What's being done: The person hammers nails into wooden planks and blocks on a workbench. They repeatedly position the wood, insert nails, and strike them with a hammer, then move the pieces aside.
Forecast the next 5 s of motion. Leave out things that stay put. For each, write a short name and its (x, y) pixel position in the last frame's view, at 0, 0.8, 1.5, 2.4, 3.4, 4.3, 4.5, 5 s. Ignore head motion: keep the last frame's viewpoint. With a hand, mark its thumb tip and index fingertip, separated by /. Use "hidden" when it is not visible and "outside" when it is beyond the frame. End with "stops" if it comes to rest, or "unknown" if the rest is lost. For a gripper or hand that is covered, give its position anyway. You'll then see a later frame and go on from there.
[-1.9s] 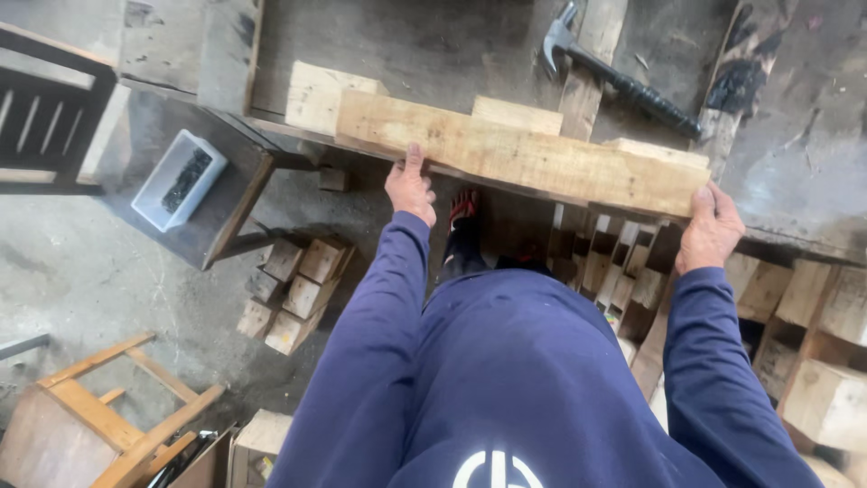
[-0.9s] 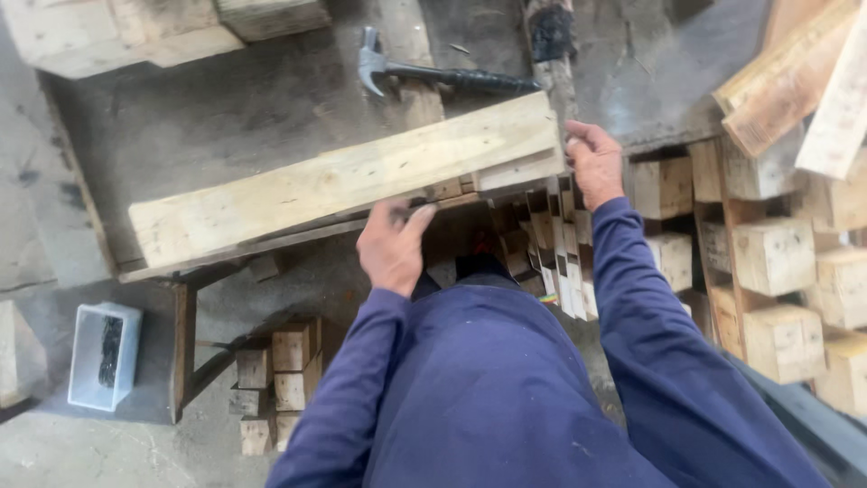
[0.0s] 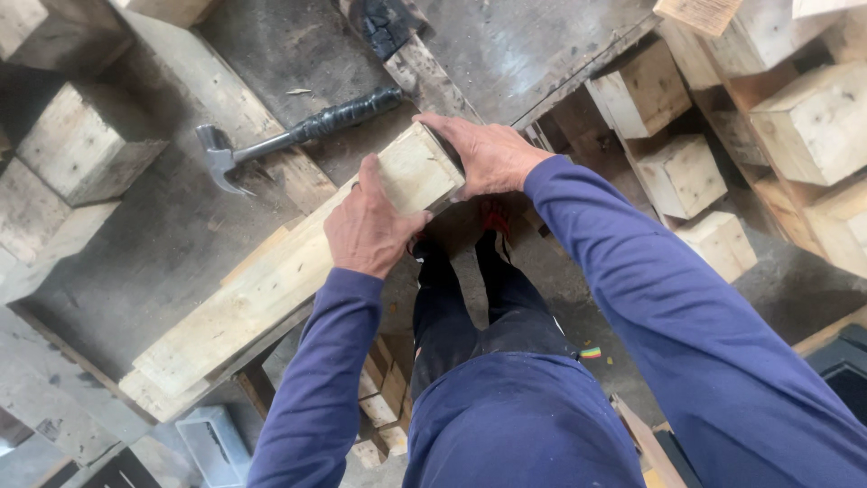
long pale wooden plank: (305, 260) (313, 253) (314, 252) (314, 245) (312, 246) (307, 264) (302, 261) (300, 271)
pale wooden block: (442, 190) (448, 176) (447, 165) (443, 156) (399, 141) (385, 151) (385, 151) (382, 157)
left hand: (426, 217)/(369, 155) (429, 211)/(379, 151) (433, 215)/(377, 152) (398, 243)/(338, 179) (390, 243)/(341, 191) (366, 257)/(314, 208) (381, 262)/(312, 204) (419, 233)/(371, 170)
right hand: (449, 205)/(418, 113) (452, 204)/(416, 114) (456, 202)/(416, 113) (460, 199)/(419, 109) (458, 202)/(423, 111) (452, 162)/(452, 151) (454, 163)/(454, 153) (463, 216)/(416, 115)

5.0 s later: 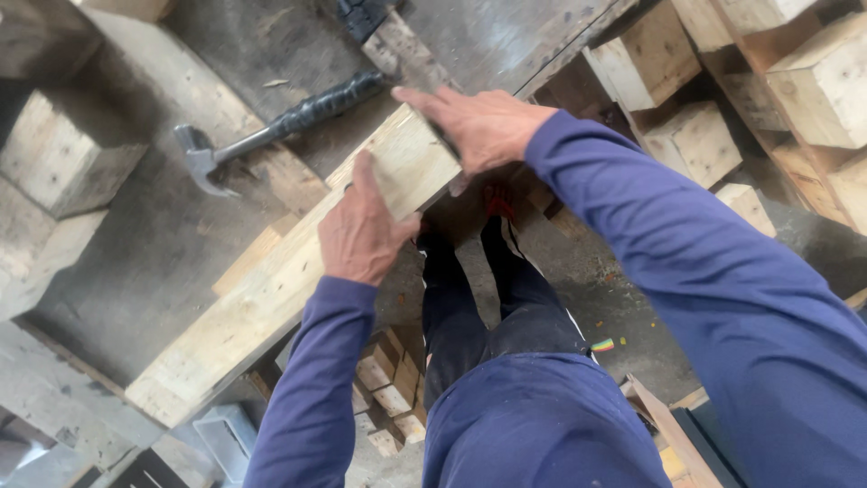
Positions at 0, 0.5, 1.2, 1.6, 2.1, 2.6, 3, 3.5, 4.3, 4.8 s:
long pale wooden plank: (298, 264) (301, 264) (303, 262) (297, 265) (280, 275) (280, 275) (280, 275) (280, 275) (280, 275) (266, 292)
claw hammer with black grip: (268, 133) (268, 133) (268, 133) (268, 133) (268, 133) (247, 93) (445, 110) (518, 245) (482, 239) outside
pale wooden block: (373, 140) (378, 137) (377, 134) (379, 129) (346, 131) stops
handful of nails: hidden hidden hidden (365, 201) (345, 186) (307, 216) (328, 224) (365, 158) (360, 147) (357, 140)
left hand: (417, 217)/(362, 154) (416, 215)/(361, 154) (421, 214)/(362, 150) (411, 211)/(353, 157) (324, 171)/(325, 146) (286, 200)/(295, 185) (307, 187)/(328, 182) (398, 147)/(395, 136) (431, 155)/(435, 145) (362, 129)/(352, 107)
right hand: (462, 197)/(405, 91) (461, 183)/(401, 101) (463, 183)/(405, 97) (468, 177)/(411, 97) (362, 64)/(341, 45) (316, 75)/(305, 49) (479, 190)/(494, 179) (507, 304)/(516, 306) (497, 306)/(508, 309) outside/(701, 481)

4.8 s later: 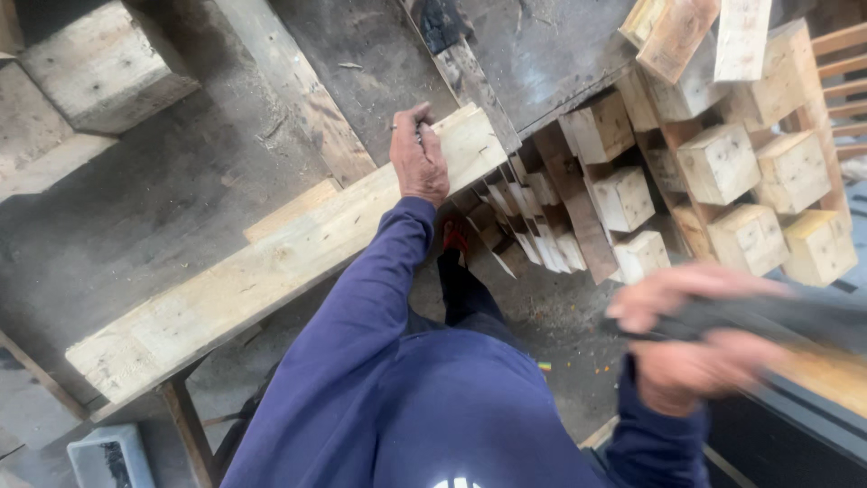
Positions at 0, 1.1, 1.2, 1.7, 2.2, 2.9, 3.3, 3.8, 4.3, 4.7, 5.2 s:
long pale wooden plank: (293, 258) (288, 253) (289, 252) (290, 251) (290, 251) (290, 251) (290, 251) (287, 253) (305, 246) stops
claw hammer with black grip: (772, 323) (796, 286) (810, 253) (567, 192) (518, 217) (493, 224) (500, 209) (544, 186) (524, 286) (457, 295) (452, 285)
handful of nails: (420, 134) (413, 125) (411, 126) (402, 123) (393, 144) (412, 152) (418, 154) (369, 137) hidden hidden hidden
left hand: (426, 126)/(425, 107) (417, 117)/(404, 87) (416, 119)/(400, 88) (415, 111)/(412, 110) (397, 119)/(393, 124) (430, 149)/(426, 139) (435, 152)/(430, 144) (373, 129)/(371, 117) (397, 137)/(390, 135) stops
right hand: (774, 379)/(732, 302) (795, 297)/(760, 272) (834, 337)/(787, 292) (550, 255)/(542, 248) (513, 268)/(511, 273) (492, 270)/(496, 281) (493, 267)/(495, 261) (526, 261)/(521, 250) (523, 303)/(505, 320) (460, 295)/(445, 312) (457, 283)/(442, 299)

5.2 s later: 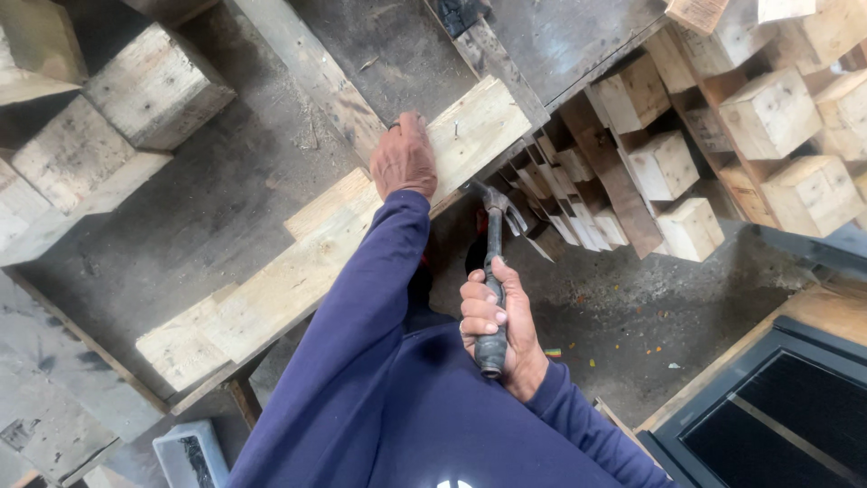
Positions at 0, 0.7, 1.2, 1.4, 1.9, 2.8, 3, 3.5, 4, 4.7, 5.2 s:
long pale wooden plank: (349, 233) (357, 226) (359, 228) (362, 230) (357, 226) (358, 221) (358, 221) (353, 215) (352, 205) stops
claw hammer with black grip: (493, 260) (486, 258) (691, 162) (524, 172) (542, 165) (825, 100) (534, 170) (525, 131) outside hidden hidden
pale wooden block: (176, 342) (176, 342) (176, 342) (176, 342) (176, 342) (176, 342) (176, 342) (176, 342) (176, 342) (168, 320) (211, 288)
left hand: (422, 124)/(414, 125) (420, 122)/(413, 125) (390, 113)/(373, 103) (381, 112)/(368, 97) (379, 107)/(377, 106) (374, 101)/(367, 95) (372, 97)/(364, 94) (357, 93)/(355, 81) (268, 338)/(282, 326) (166, 335)/(158, 328) (227, 316)/(219, 296)
right hand: (497, 260)/(483, 277) (495, 259)/(477, 278) (598, 259)/(571, 238) (541, 207)/(552, 211) (536, 186)/(544, 190) (859, 119)/(799, 101) (527, 188)/(542, 199) (538, 168)/(548, 178) (505, 8)/outside (308, 312)/(303, 265) (302, 266)/(265, 219)

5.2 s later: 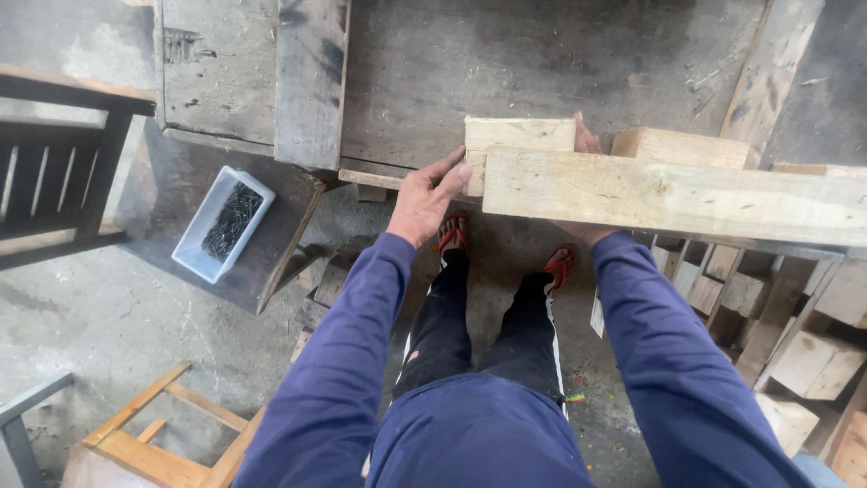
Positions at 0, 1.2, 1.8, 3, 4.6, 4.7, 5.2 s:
pale wooden block: (519, 140) (544, 144) (548, 138) (539, 141) (558, 138) stops
handful of nails: hidden (460, 178) (454, 184) hidden (444, 186) (495, 199) (775, 270)
left hand: (474, 170)/(463, 144) (486, 187)/(477, 161) (485, 183)/(473, 156) (486, 224)/(480, 120) (483, 206)/(448, 137) (464, 209)/(457, 176) (786, 232)/(795, 222)
right hand: (529, 187)/(572, 125) (532, 232)/(552, 184) (612, 238)/(614, 220) (547, 197)/(559, 147) (562, 246)/(584, 219) (596, 281)/(612, 255) outside

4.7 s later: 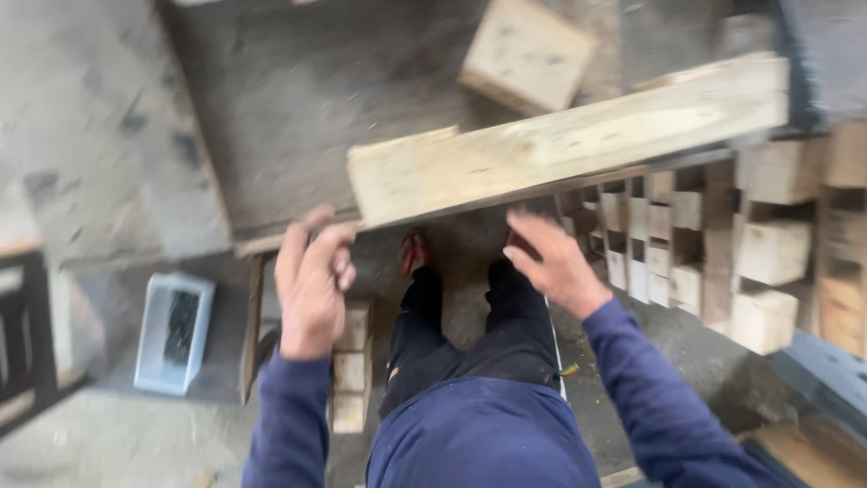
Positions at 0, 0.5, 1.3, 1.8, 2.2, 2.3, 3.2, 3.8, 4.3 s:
long pale wooden plank: (569, 146) (569, 146) (569, 146) (569, 146) (569, 146) (569, 146) (569, 146) (554, 134) (552, 138)
claw hammer with black grip: hidden (789, 31) (808, 9) (558, 217) (523, 235) (525, 230) (514, 216) (531, 204) (551, 190)
handful of nails: (374, 211) (647, 181) (626, 140) (356, 213) (306, 172) (367, 159) (427, 156) (356, 115) (356, 122)
single steel nail: hidden hidden hidden hidden (341, 158) (397, 150) (445, 148) (447, 145) hidden
left hand: (344, 232)/(331, 204) (641, 144)/(648, 132) (609, 117)/(606, 115) (339, 179)/(348, 184) (336, 156)/(334, 146) (395, 146)/(391, 136) (450, 150)/(445, 137) (358, 103)/(354, 89) (359, 108)/(353, 96)
right hand: (512, 248)/(519, 219) (818, 84)/(832, 64) (804, 61)/(803, 65) (553, 279)/(550, 268) (521, 284)/(518, 279) (523, 278)/(518, 277) (525, 275)/(527, 281) (545, 252)/(547, 263) (560, 241)/(556, 255)

